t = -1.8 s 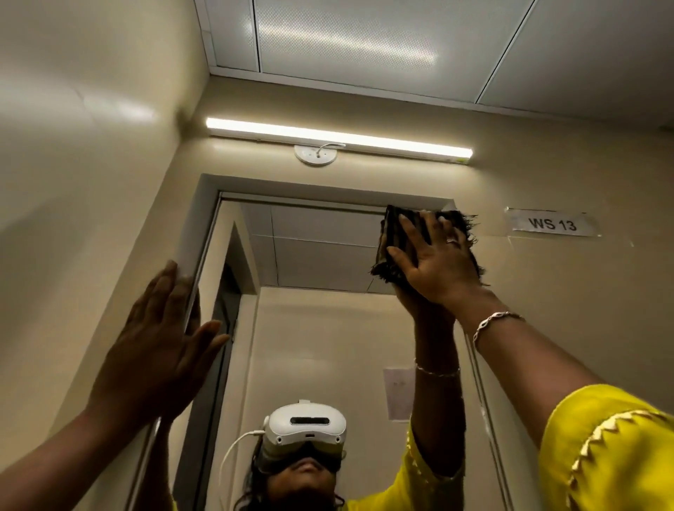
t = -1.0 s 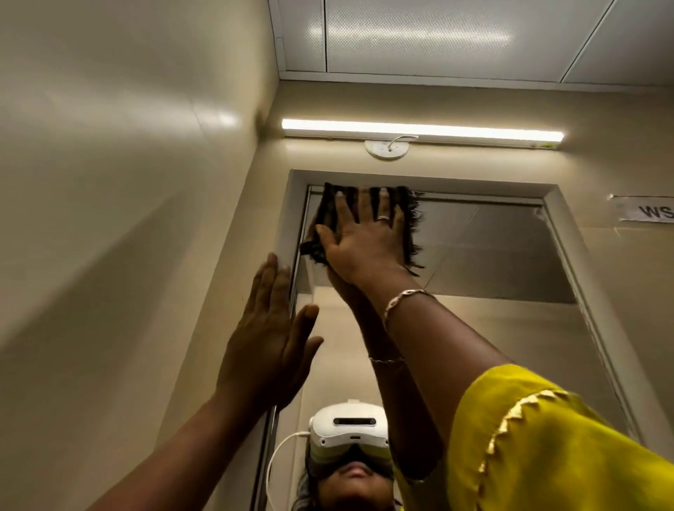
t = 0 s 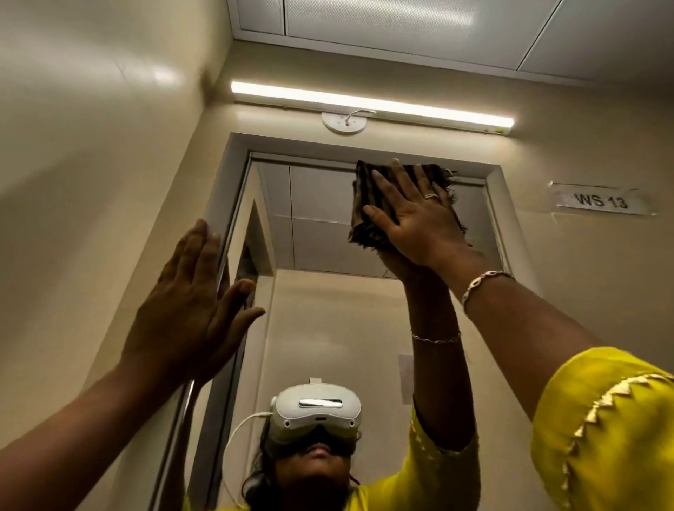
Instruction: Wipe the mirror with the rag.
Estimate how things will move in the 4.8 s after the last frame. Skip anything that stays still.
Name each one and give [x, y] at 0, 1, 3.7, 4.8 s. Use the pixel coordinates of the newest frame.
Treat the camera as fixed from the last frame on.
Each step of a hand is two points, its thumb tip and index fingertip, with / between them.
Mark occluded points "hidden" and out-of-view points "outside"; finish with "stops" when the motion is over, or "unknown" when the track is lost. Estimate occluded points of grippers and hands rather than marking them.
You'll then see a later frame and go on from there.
dark checkered fringed rag: [405, 205] [364, 221] [277, 243] [472, 262]
left hand: [258, 289]/[216, 237] [260, 295]/[214, 230] [238, 284]/[210, 223] [267, 306]/[211, 231]
right hand: [367, 207]/[374, 166] [322, 205]/[350, 172] [223, 239]/[244, 194] [435, 262]/[446, 218]

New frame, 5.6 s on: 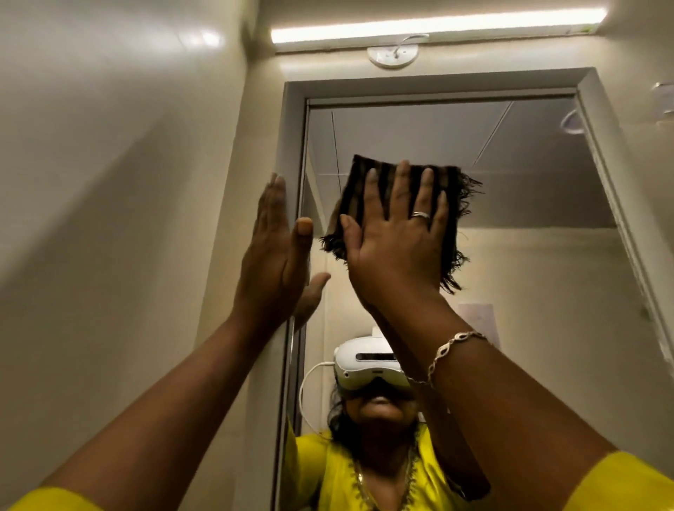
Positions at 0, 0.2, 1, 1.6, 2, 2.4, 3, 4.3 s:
dark checkered fringed rag: [400, 218] [369, 216] [434, 234] [584, 227] [549, 261] [383, 260] [379, 256] [499, 291]
right hand: [348, 209]/[376, 161] [314, 213]/[338, 160] [384, 243]/[394, 187] [533, 230]/[547, 180] [492, 248]/[526, 207] [329, 254]/[356, 212] [336, 266]/[345, 216] [442, 274]/[478, 232]

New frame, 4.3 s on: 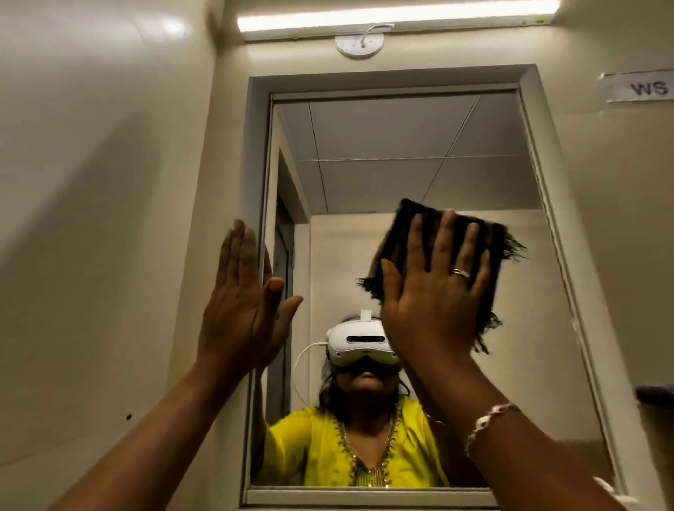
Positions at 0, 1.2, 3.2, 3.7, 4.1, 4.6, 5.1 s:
dark checkered fringed rag: [440, 271] [423, 277] [370, 312] [546, 315] [535, 336] [342, 338] [330, 350]
left hand: [302, 279]/[253, 231] [309, 288]/[256, 232] [294, 321]/[236, 267] unknown
right hand: [391, 257]/[424, 220] [378, 291]/[382, 239] [328, 332]/[337, 274] [500, 324]/[514, 267] [481, 332]/[513, 284] [292, 346]/[319, 287] [284, 377]/[295, 312]

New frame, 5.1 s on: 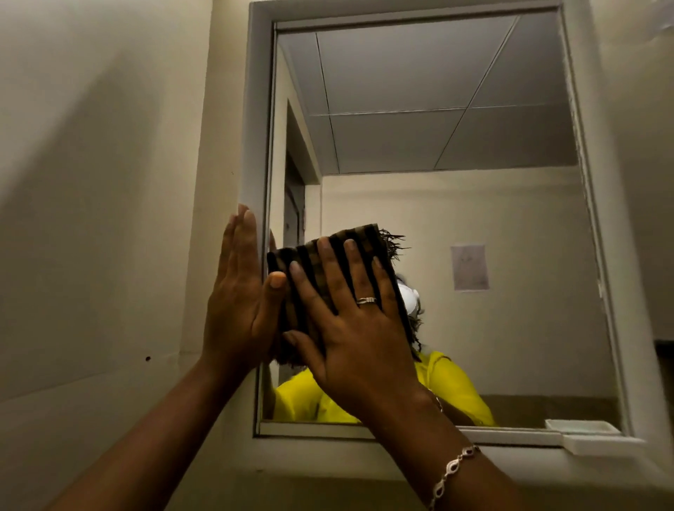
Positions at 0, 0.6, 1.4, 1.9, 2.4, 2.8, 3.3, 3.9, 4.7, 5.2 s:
dark checkered fringed rag: [339, 297] [507, 317] [472, 344] [335, 341] [332, 353] [432, 361] [572, 359] [567, 374] [341, 365] [314, 364]
left hand: [283, 266]/[251, 218] [296, 287]/[251, 234] [299, 298]/[258, 247] unknown
right hand: [294, 322]/[303, 259] [457, 333]/[464, 269] [414, 342]/[455, 289] [280, 349]/[309, 289] [288, 383]/[293, 316] [386, 388]/[392, 320] [525, 371]/[540, 305] [504, 387]/[530, 322] [288, 388]/[313, 322] [262, 401]/[266, 339]

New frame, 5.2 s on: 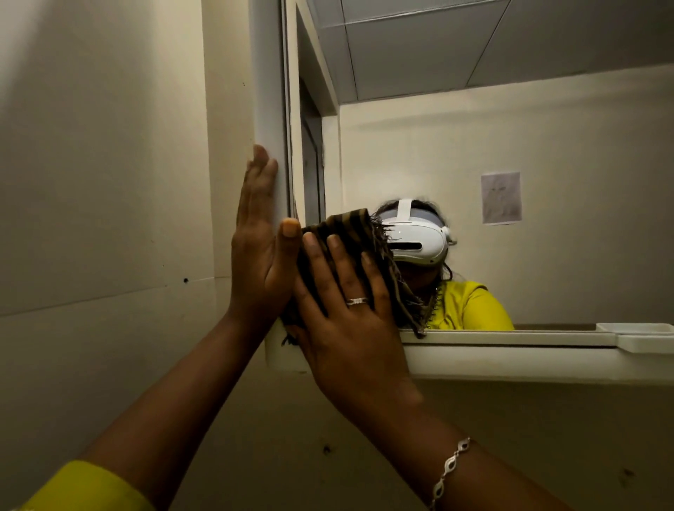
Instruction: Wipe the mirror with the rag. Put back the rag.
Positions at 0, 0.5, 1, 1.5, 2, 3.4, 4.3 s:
dark checkered fringed rag: [348, 276] [338, 329] [340, 354] [457, 401] outside outside outside
left hand: [294, 202]/[271, 164] [298, 200]/[273, 159] [307, 197]/[275, 161] [521, 327]/[425, 255] outside outside outside
right hand: [298, 312]/[297, 253] [318, 358]/[291, 331] [316, 349]/[293, 330] [437, 315]/[406, 307] outside outside outside

